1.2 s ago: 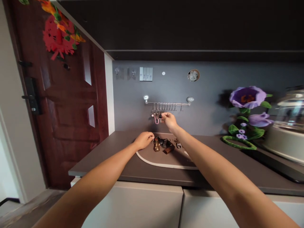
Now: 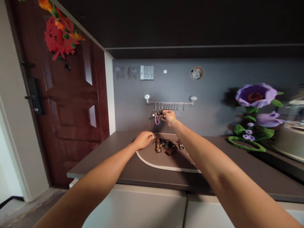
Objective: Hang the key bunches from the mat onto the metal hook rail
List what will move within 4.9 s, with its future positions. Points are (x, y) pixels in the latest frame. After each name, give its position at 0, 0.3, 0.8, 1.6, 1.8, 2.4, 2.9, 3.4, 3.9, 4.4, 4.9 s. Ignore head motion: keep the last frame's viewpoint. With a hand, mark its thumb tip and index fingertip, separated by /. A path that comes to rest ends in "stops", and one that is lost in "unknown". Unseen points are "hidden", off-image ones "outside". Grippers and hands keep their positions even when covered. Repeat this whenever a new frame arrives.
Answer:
key bunch with brown gourd charm: (158, 146) (158, 146) (158, 146) (158, 146) (158, 146) (155, 144) (153, 142) (151, 137) (151, 137) (153, 136) (159, 130)
left hand: (153, 137)/(154, 139) (153, 137)/(154, 139) (154, 139)/(155, 139) (152, 141)/(152, 142) (150, 140)/(151, 142) (143, 134)/(144, 137) (142, 126)/(143, 129) (142, 122)/(142, 126) (145, 124)/(145, 127) (144, 122)/(145, 126) (150, 126)/(149, 128)
right hand: (164, 113)/(162, 112) (163, 115)/(162, 114) (161, 124)/(161, 122) (163, 134)/(160, 132) (163, 134)/(160, 132) (162, 135)/(159, 133) (161, 135)/(158, 133) (157, 134)/(154, 130) (152, 137)/(152, 138) (155, 131)/(154, 133) (161, 124)/(160, 125)

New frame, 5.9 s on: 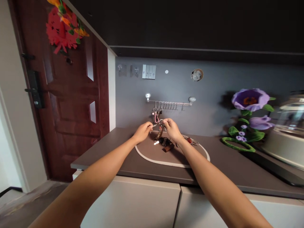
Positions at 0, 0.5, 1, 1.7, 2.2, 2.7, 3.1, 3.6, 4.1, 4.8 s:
key bunch with brown gourd charm: (160, 131) (163, 127) (165, 118) (162, 116) (162, 117) stops
black-headed keys on ring: hidden (158, 138) (158, 138) (158, 138) (158, 138) (158, 138) (158, 138) (158, 138) (155, 137) (161, 131)
left hand: (152, 126)/(153, 129) (151, 127)/(153, 131) (151, 128)/(152, 132) (151, 128)/(152, 132) (151, 128)/(152, 132) (152, 133)/(153, 132) (156, 134)/(159, 133) (158, 136)/(159, 137) (156, 133)/(156, 135) (160, 126)/(159, 126)
right hand: (164, 120)/(163, 123) (167, 115)/(166, 118) (168, 107)/(167, 111) (167, 107)/(165, 109) (167, 109)/(166, 111) (168, 117)/(168, 116) (169, 127)/(168, 125) (169, 130)/(166, 128) (167, 132)/(165, 131) (165, 130)/(163, 128)

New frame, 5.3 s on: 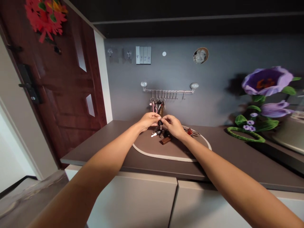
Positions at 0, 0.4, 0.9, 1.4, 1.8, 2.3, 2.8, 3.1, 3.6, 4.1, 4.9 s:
black-headed keys on ring: (160, 123) (161, 121) (167, 108) (166, 102) (165, 103) stops
small silver key bunch: hidden (156, 129) (156, 129) (156, 129) (156, 129) (156, 129) (156, 129) (156, 129) (154, 129) (152, 129) (159, 121)
left hand: (162, 117)/(160, 118) (162, 116)/(162, 117) (157, 117)/(159, 118) (154, 120)/(156, 121) (153, 121)/(156, 122) (154, 121)/(156, 123) (154, 122)/(157, 122) (154, 124)/(159, 124) (155, 127)/(157, 128) (154, 125)/(155, 126) (157, 116)/(157, 116)
right hand: (163, 120)/(162, 121) (165, 118)/(163, 120) (169, 104)/(170, 106) (169, 97)/(168, 97) (168, 98)/(167, 98) (168, 101)/(168, 101) (169, 105)/(169, 104) (170, 112)/(170, 110) (168, 121)/(167, 119) (164, 125)/(162, 122) (162, 120)/(161, 116)

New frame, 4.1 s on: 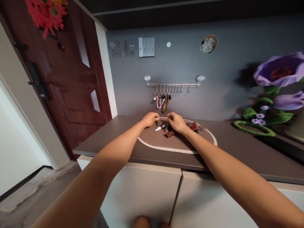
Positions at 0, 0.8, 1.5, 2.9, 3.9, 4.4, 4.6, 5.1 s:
small silver key bunch: (157, 123) (163, 115) (165, 116) (175, 99) (172, 99) stops
left hand: (158, 119)/(159, 120) (161, 110)/(161, 110) (165, 111)/(164, 111) (165, 117)/(165, 120) (163, 116)/(164, 119) (164, 117)/(164, 120) (165, 118)/(165, 120) (166, 119)/(167, 121)
right hand: (169, 119)/(166, 117) (167, 115)/(165, 111) (167, 114)/(166, 114) (176, 95)/(176, 96) (175, 95)/(174, 94) (174, 97)/(175, 96) (175, 98)/(174, 97) (174, 100)/(174, 98)

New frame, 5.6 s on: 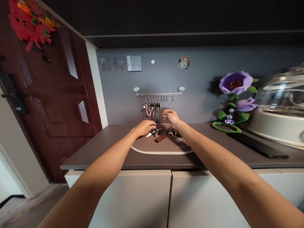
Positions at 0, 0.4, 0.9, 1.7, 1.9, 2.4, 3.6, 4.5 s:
large-ring key bunch with dark fob: (157, 133) (157, 133) (156, 132) (153, 127) (153, 125) (153, 123) (153, 123) (160, 123)
left hand: (156, 126)/(157, 127) (157, 129)/(159, 129) (157, 130)/(155, 134) (153, 121)/(154, 123) (152, 118)/(153, 119) (153, 117)/(153, 117) (152, 117)/(153, 118) (157, 120)/(157, 120)
right hand: (164, 114)/(164, 112) (165, 122)/(164, 120) (164, 124)/(161, 123) (161, 125)/(159, 124) (160, 124)/(158, 123) (157, 123)/(156, 121) (159, 120)/(157, 121) (162, 113)/(162, 115)

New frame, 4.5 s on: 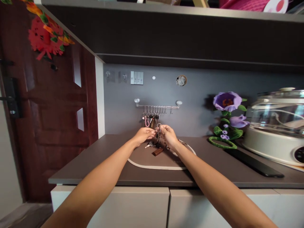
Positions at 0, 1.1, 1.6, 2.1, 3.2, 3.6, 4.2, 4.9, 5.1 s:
large-ring key bunch with dark fob: (158, 135) (161, 120) (160, 121) stops
key bunch with bright silver key: (149, 145) (149, 145) (149, 145) (149, 145) (151, 143) (150, 139) (150, 138) (153, 138) (153, 137)
left hand: (155, 132)/(155, 132) (152, 135)/(152, 138) (151, 135)/(152, 138) (152, 138)/(154, 138) (151, 138)/(150, 140) (149, 130)/(147, 131) (150, 129)/(149, 130) (151, 131)/(151, 133) (151, 131)/(152, 133)
right hand: (161, 126)/(161, 128) (162, 112)/(162, 113) (161, 115)/(161, 116) (161, 119)/(161, 118) (157, 135)/(154, 132) (154, 135)/(152, 132) (152, 135)/(152, 136) (156, 130)/(155, 132) (156, 130)/(155, 132)

